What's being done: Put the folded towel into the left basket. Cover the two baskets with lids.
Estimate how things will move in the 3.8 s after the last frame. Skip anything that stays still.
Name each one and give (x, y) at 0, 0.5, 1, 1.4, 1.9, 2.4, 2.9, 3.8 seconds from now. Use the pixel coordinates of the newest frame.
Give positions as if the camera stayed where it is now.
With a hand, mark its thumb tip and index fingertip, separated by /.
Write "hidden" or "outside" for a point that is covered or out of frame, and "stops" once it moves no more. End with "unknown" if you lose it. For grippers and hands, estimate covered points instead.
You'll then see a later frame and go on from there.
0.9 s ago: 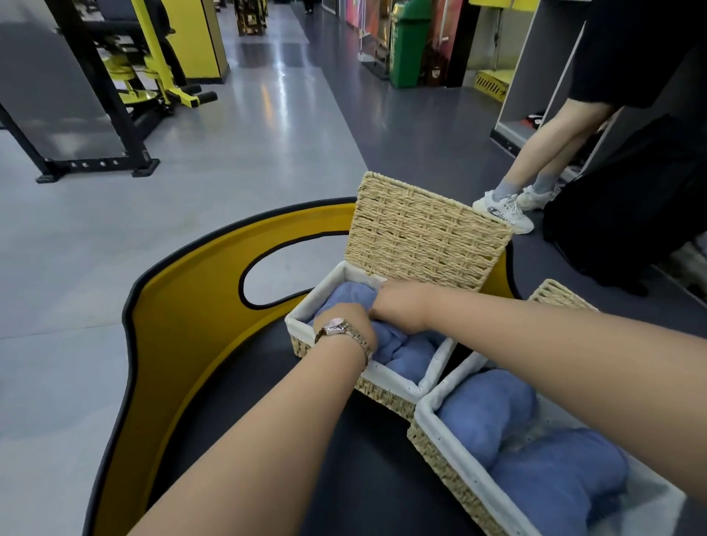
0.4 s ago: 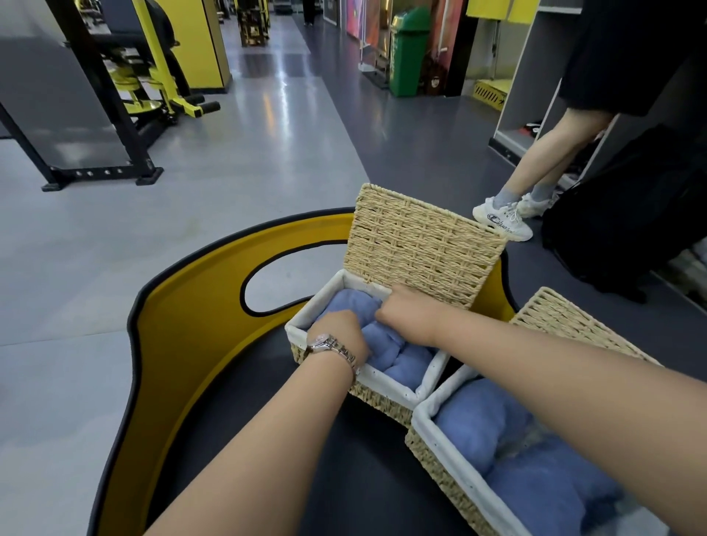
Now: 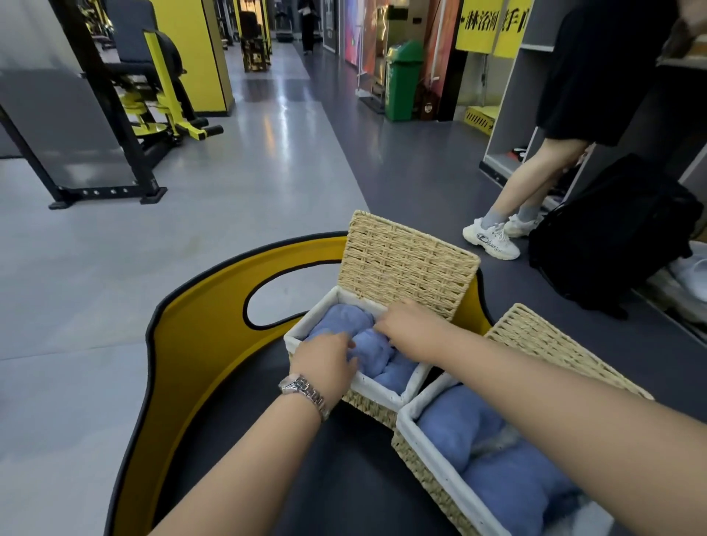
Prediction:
woven wicker basket lid: (407, 269) (404, 271) (367, 329) (367, 338) stops
woven wicker basket lid: (558, 354) (558, 354) (558, 354) (558, 354) (588, 394) (643, 396) (636, 522) outside
left hand: (354, 353)/(352, 348) (377, 407)/(376, 400) (366, 406)/(375, 406) (403, 462)/(431, 424) (451, 465)/(451, 441) (452, 463)/(449, 445) (450, 470)/(451, 446) outside/(453, 519)
right hand: (396, 330)/(390, 337) (471, 272)/(477, 247) (418, 407)/(407, 396) (452, 369)/(447, 371) (602, 388)/(591, 371) (692, 361)/(680, 354) outside/(536, 532) outside

